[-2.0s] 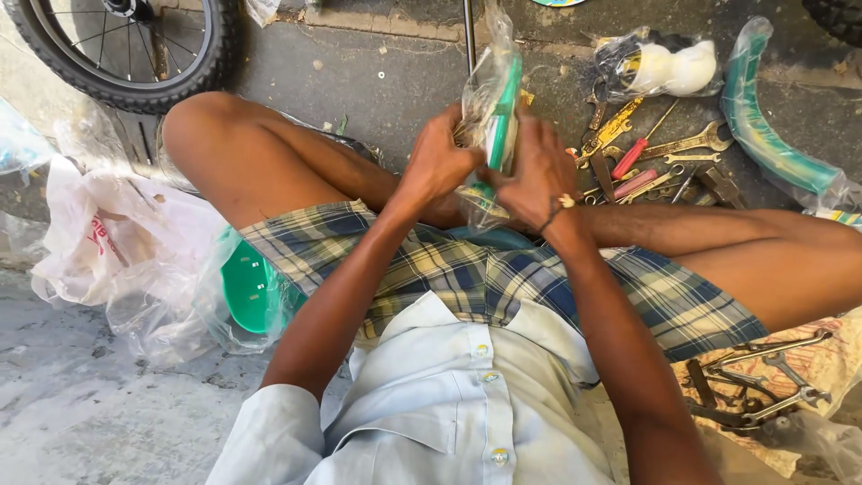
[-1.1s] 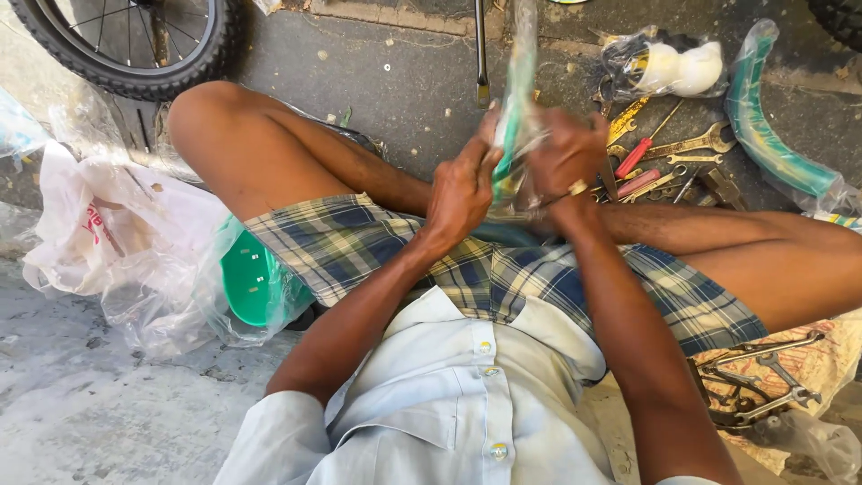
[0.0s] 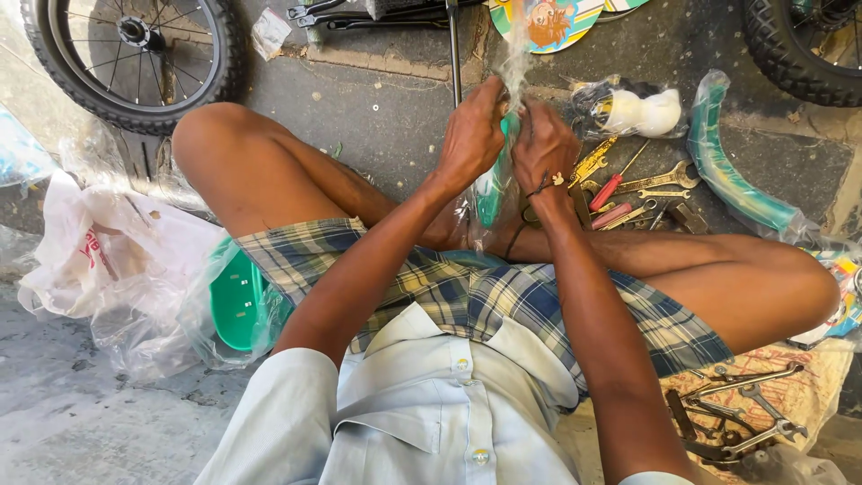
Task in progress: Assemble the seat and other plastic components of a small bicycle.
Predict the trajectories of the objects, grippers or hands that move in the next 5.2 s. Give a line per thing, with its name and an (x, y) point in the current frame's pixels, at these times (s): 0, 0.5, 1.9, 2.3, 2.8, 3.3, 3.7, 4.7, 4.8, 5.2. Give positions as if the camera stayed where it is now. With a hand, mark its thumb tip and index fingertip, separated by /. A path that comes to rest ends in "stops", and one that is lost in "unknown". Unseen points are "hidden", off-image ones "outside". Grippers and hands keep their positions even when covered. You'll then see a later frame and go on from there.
green bear-face backrest panel: (494, 164) (487, 166) (484, 157) (499, 168) (658, 85) (706, 113) (727, 113) (641, 98) (626, 122) (577, 170)
large clear plastic bag: (504, 121) (503, 126) (459, 102) (579, 102) (477, 88) (517, 127) (449, 121) hidden hidden hidden
small clear packet of screws: hidden hidden hidden hidden hidden (604, 112) (539, 128) (539, 128) (539, 128) hidden
left hand: (501, 110)/(502, 97) (499, 144)/(476, 108) (415, 90)/(416, 78) (451, 95)/(459, 93) (388, 77)/(390, 89) (431, 93)/(431, 104) (384, 100)/(370, 94) (325, 398)/(323, 383) (309, 405)/(305, 388) (534, 188)/(531, 136)
right hand: (525, 111)/(529, 99) (533, 104)/(530, 110) (513, 149)/(512, 139) (595, 131)/(586, 122) (729, 136)/(721, 123) (772, 165)/(765, 154) (792, 161)/(780, 151) (730, 147)/(711, 128) (727, 147)/(701, 131) (697, 127)/(676, 138)

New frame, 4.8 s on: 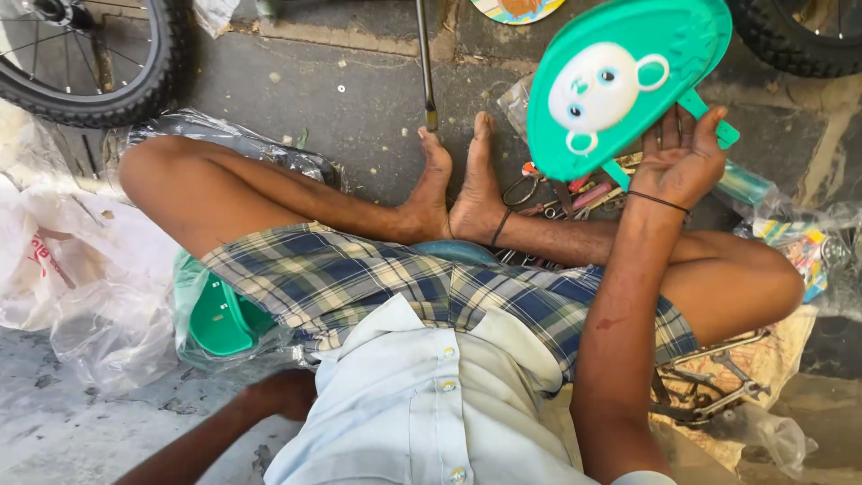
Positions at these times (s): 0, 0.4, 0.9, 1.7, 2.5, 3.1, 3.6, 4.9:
green bear-face backrest panel: (622, 86) (574, 140) (593, 120) (608, 108) outside outside outside outside
left hand: (307, 396)/(302, 378) (531, 166)/(526, 109) (537, 122)/(529, 92) (562, 148)/(552, 95) outside outside outside outside
right hand: (730, 109)/(702, 92) (701, 90)/(678, 102) (716, 143)/(732, 139) (668, 127)/(696, 115) outside outside outside outside

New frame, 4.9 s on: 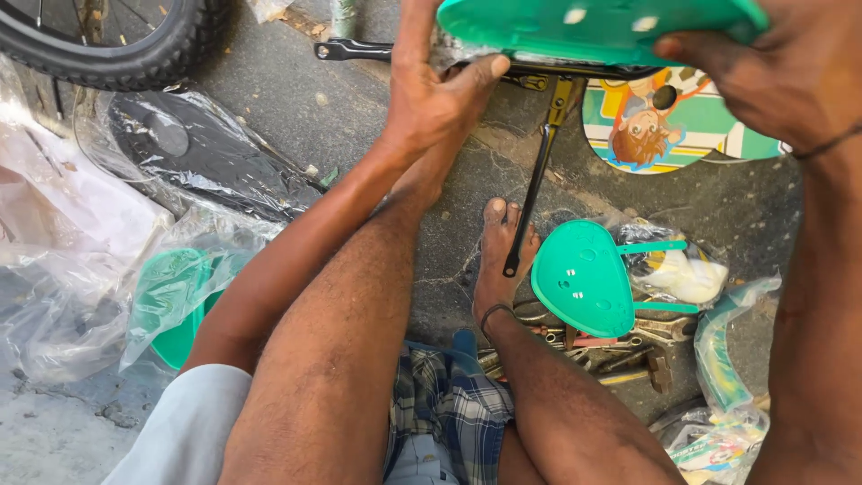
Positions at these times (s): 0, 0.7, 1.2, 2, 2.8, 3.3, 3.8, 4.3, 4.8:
green bear-face backrest panel: (603, 24) (549, 88) (551, 98) (571, 98) stops
green bear-face backrest panel: (582, 278) (582, 272) (569, 298) (595, 306) stops
small clear packet of screws: hidden (599, 213) (597, 223) (595, 237) (647, 219) (641, 208) (609, 236) (600, 250) (606, 241)
small bicycle frame with wrapped seat: (505, 57) (568, 44) stops
left hand: (499, 58)/outside (428, 89)/(404, 40) (418, 88)/(393, 49) (407, 151)/(401, 116) (646, 228)/(663, 205) (644, 183)/(627, 213) (627, 250)/(612, 245) (622, 234)/(599, 237) (612, 232)/(623, 225)
right hand: (670, 54)/(678, 27) (633, 256)/(642, 248) (581, 243)/(603, 214) (619, 247)/(614, 231) (732, 245)/(756, 193) (664, 222)/(661, 221) (644, 221)/(645, 211) (639, 233)/(643, 221) (750, 200)/(733, 224)

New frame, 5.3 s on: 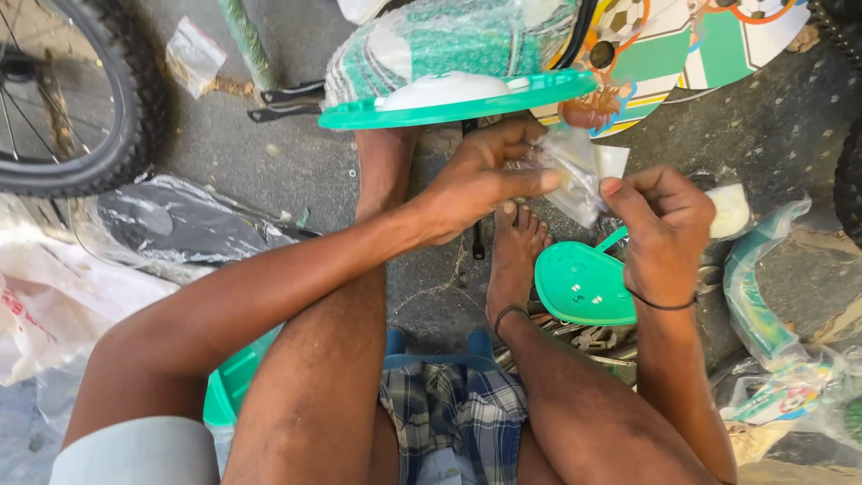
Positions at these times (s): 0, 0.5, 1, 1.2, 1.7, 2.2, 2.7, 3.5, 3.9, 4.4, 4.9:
green bear-face backrest panel: (458, 98) (458, 98) (458, 98) (458, 98) (458, 98) (458, 98) (458, 98) (458, 98) (458, 98) (458, 98) (464, 53)
small clear packet of screws: (576, 172) (543, 177) (549, 177) (554, 178) (533, 160) (554, 160) (533, 164) (556, 224) stops
small bicycle frame with wrapped seat: (451, 43) (451, 43) (451, 43) (451, 43) (451, 43) (451, 43) (451, 43) (451, 43) (451, 43) (451, 43) (447, 90)
left hand: (554, 179)/(556, 146) (541, 138)/(566, 139) (545, 144)/(566, 149) (545, 144)/(565, 147) (547, 161)/(564, 159) (561, 184)/(569, 161) (539, 177)/(547, 171) (518, 173)/(529, 175) (579, 169)/(576, 182) (545, 245)/(547, 217) (386, 152)/(345, 96)
right hand: (619, 185)/(623, 192) (599, 188)/(611, 196) (555, 180)/(574, 168) (565, 183)/(577, 170) (562, 185)/(589, 160) (557, 184)/(564, 172) (561, 184)/(565, 184) (571, 176)/(572, 167) (583, 137)/(562, 139) (586, 155)/(583, 143) (597, 201)/(610, 189)

